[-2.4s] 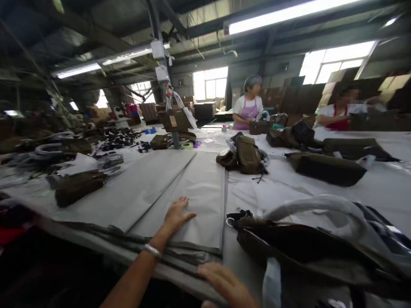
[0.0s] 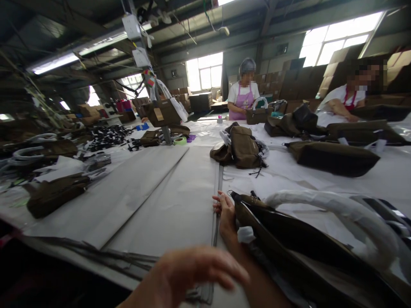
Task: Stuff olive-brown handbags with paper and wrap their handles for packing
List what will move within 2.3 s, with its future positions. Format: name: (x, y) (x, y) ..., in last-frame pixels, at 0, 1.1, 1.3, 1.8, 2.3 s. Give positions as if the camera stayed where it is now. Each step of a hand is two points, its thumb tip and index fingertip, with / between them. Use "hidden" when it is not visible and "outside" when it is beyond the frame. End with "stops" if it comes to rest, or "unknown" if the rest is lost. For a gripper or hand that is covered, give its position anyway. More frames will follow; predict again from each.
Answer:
left hand: (192, 307)/(219, 268) (188, 206)/(181, 194) (185, 204)/(180, 194) (182, 200)/(178, 198) (173, 188)/(173, 190)

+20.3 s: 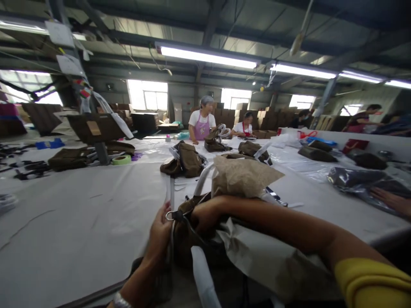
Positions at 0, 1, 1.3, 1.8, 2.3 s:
grey-white packing paper sheet: hidden (265, 207) (244, 198) (251, 205) (233, 201)

